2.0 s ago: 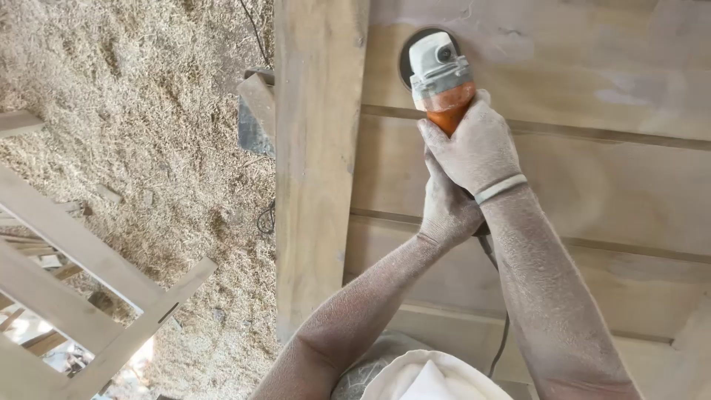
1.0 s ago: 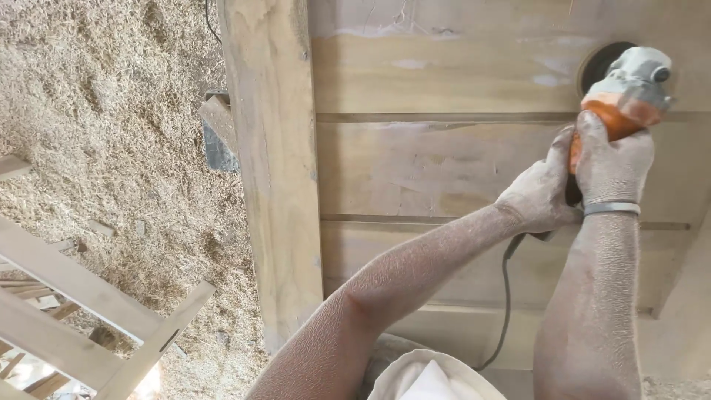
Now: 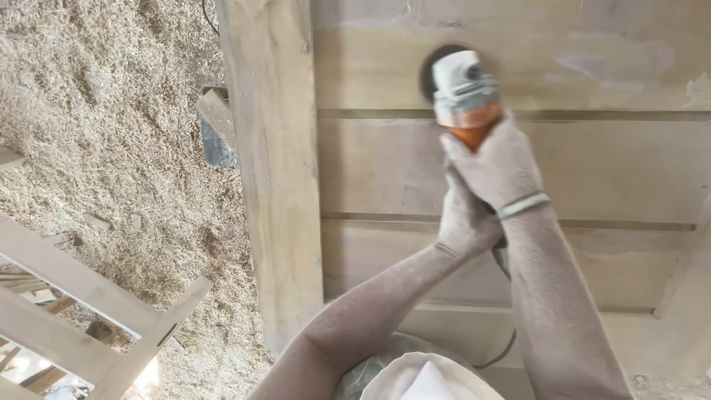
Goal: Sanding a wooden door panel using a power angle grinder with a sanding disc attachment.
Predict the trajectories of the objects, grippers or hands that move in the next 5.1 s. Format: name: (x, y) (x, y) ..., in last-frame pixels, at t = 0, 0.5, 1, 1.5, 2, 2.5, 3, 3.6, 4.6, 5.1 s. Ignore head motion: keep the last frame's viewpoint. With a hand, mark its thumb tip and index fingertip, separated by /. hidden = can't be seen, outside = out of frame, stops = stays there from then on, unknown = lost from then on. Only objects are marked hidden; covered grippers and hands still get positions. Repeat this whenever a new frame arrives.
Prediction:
orange and grey angle grinder: (472, 126) (457, 106) (369, 81) (367, 91) (418, 87) (499, 88) (393, 79) (441, 75) (367, 78) (354, 66)
left hand: (517, 211)/(469, 151) (474, 188)/(431, 120) (413, 168)/(352, 103) (416, 170)/(356, 116) (461, 171)/(399, 105) (517, 182)/(466, 108) (436, 156)/(380, 100) (483, 159)/(426, 97) (404, 166)/(344, 98) (397, 155)/(336, 90)
right hand: (445, 144)/(488, 129) (433, 116)/(464, 105) (349, 91)/(381, 78) (350, 106)/(382, 84) (399, 98)/(434, 82) (473, 97)/(506, 85) (371, 88)/(401, 77) (420, 85)/(454, 70) (351, 86)/(378, 74) (335, 74)/(366, 59)

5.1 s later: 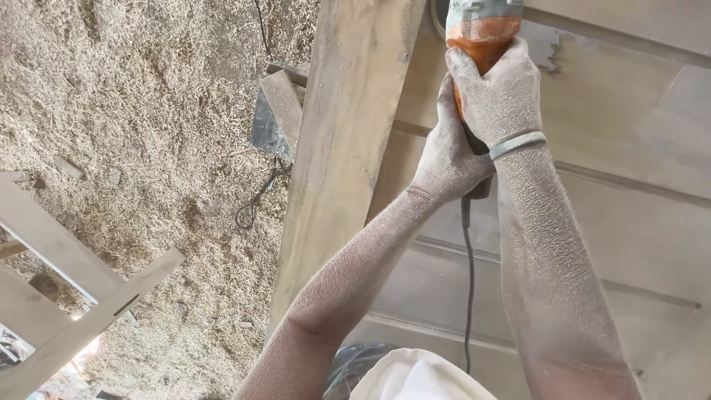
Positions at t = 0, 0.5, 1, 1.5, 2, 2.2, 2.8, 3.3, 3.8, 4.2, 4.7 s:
orange and grey angle grinder: (481, 51) (495, 62) (603, 80) outside outside outside outside outside outside (689, 88) (643, 105)
left hand: (505, 155)/(450, 73) (528, 162)/(470, 82) (623, 186)/(571, 94) outside/(685, 120) outside outside outside/(707, 140) outside outside (683, 190)/(652, 106) (635, 150)/(615, 148)
right hand: (457, 55)/(491, 46) (468, 66)/(505, 58) (568, 78)/(607, 78) (689, 108)/outside outside outside (687, 121)/(707, 118) outside outside (652, 88)/(675, 90) (619, 121)/(650, 105)

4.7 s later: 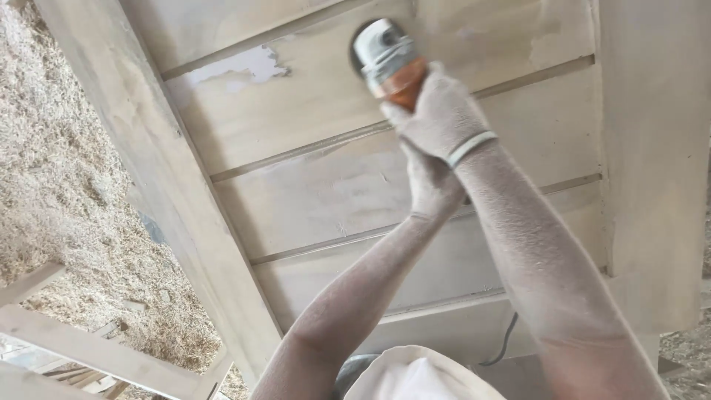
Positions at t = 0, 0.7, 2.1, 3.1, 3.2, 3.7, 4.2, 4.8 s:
orange and grey angle grinder: (405, 88) (557, 36) (435, 122) (572, 70) (575, 70) (469, 107) (377, 145) (504, 102)
left hand: (410, 133)/(429, 123) (580, 127)/(525, 57) (499, 186)/(431, 140) (581, 171)/(532, 91) (578, 173)/(533, 91) (498, 193)/(445, 124) (428, 210)/(383, 174) (549, 186)/(482, 123)
right hand: (393, 112)/(417, 81) (535, 40)/(559, 43) (407, 136)/(441, 120) (545, 75)/(573, 76) (546, 73)/(574, 75) (445, 113)/(471, 101) (350, 159)/(383, 141) (477, 115)/(507, 94)

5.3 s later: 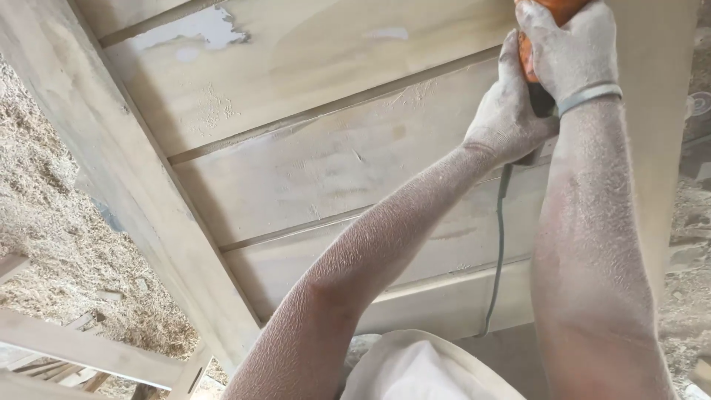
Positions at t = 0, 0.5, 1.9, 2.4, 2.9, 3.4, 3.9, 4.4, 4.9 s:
orange and grey angle grinder: (553, 11) (452, 35) (534, 55) (435, 110) (314, 122) (505, 75) (268, 150) (312, 113) (520, 48)
left hand: (565, 118)/(509, 31) (490, 141)/(422, 68) (544, 153)/(494, 74) (469, 194)/(416, 128) (385, 182)/(332, 147) (502, 185)/(463, 95) (318, 208)/(271, 167) (322, 191)/(290, 150) (197, 63)/(143, 31)
right hand: (528, 7)/(535, 26) (425, 47)/(451, 27) (512, 62)/(533, 55) (403, 120)/(425, 104) (303, 144)/(330, 110) (484, 79)/(502, 77) (246, 167)/(289, 136) (284, 131)/(323, 105) (495, 48)/(514, 46)

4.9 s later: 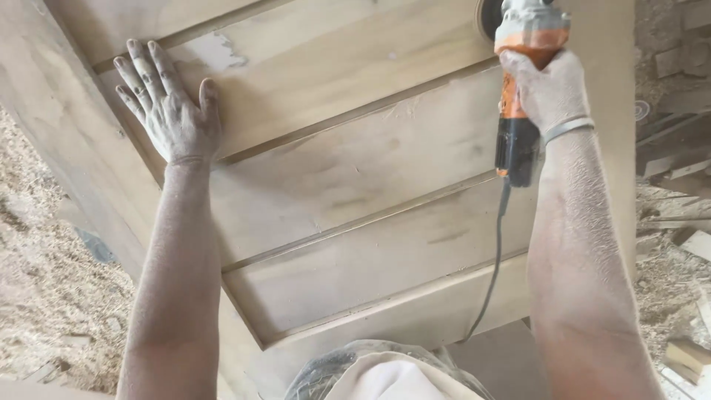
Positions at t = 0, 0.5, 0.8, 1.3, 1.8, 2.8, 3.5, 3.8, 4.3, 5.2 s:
orange and grey angle grinder: (531, 58) (410, 53) (322, 111) (531, 73) (473, 99) (400, 235) (253, 241) (245, 232) (247, 255) (307, 297)
left hand: (212, 76)/(151, 44) (198, 79)/(150, 47) (193, 88)/(158, 47) (226, 82)/(160, 49) (237, 99)/(176, 59) (389, 325)/(352, 287) (302, 298)/(251, 257) (294, 290)/(243, 251) (292, 316)/(247, 275) (349, 353)/(306, 306)
right hand: (509, 58)/(523, 56) (388, 65)/(407, 48) (307, 130)/(338, 106) (507, 83)/(520, 74) (449, 108)/(474, 95) (374, 252)/(407, 223) (239, 250)/(269, 222) (231, 239)/(258, 223) (241, 260)/(264, 243) (289, 308)/(318, 284)

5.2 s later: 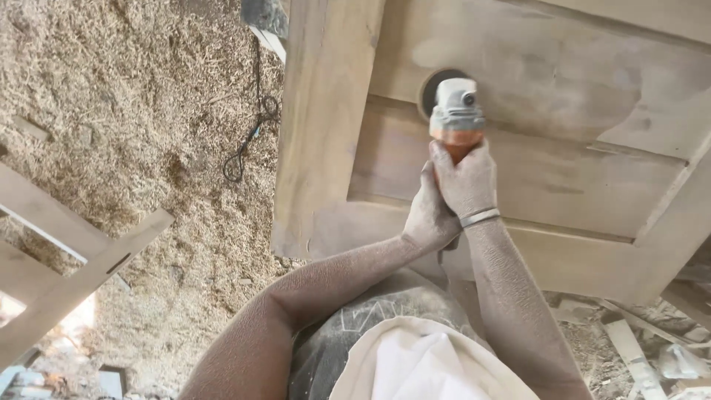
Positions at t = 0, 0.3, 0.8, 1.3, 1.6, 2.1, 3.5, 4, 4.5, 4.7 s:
orange and grey angle grinder: (457, 146) (435, 106) (415, 140) (478, 163) (532, 169) (635, 167) (480, 136) (557, 155) (486, 108) (433, 86)
left hand: (479, 210)/(436, 159) (464, 177)/(422, 123) (445, 208)/(401, 154) (512, 224)/(465, 175) (560, 234)/(514, 182) (619, 238)/(599, 172) (529, 193)/(479, 166) (580, 220)/(534, 176) (500, 182)/(465, 129) (449, 163)/(413, 109)
right hand: (432, 146)/(463, 145) (409, 109)/(444, 104) (391, 141)/(424, 137) (451, 165)/(485, 163) (502, 169)/(535, 168) (612, 162)/(619, 169) (450, 142)/(486, 135) (522, 152)/(556, 149) (460, 110)/(492, 104) (411, 90)/(437, 83)

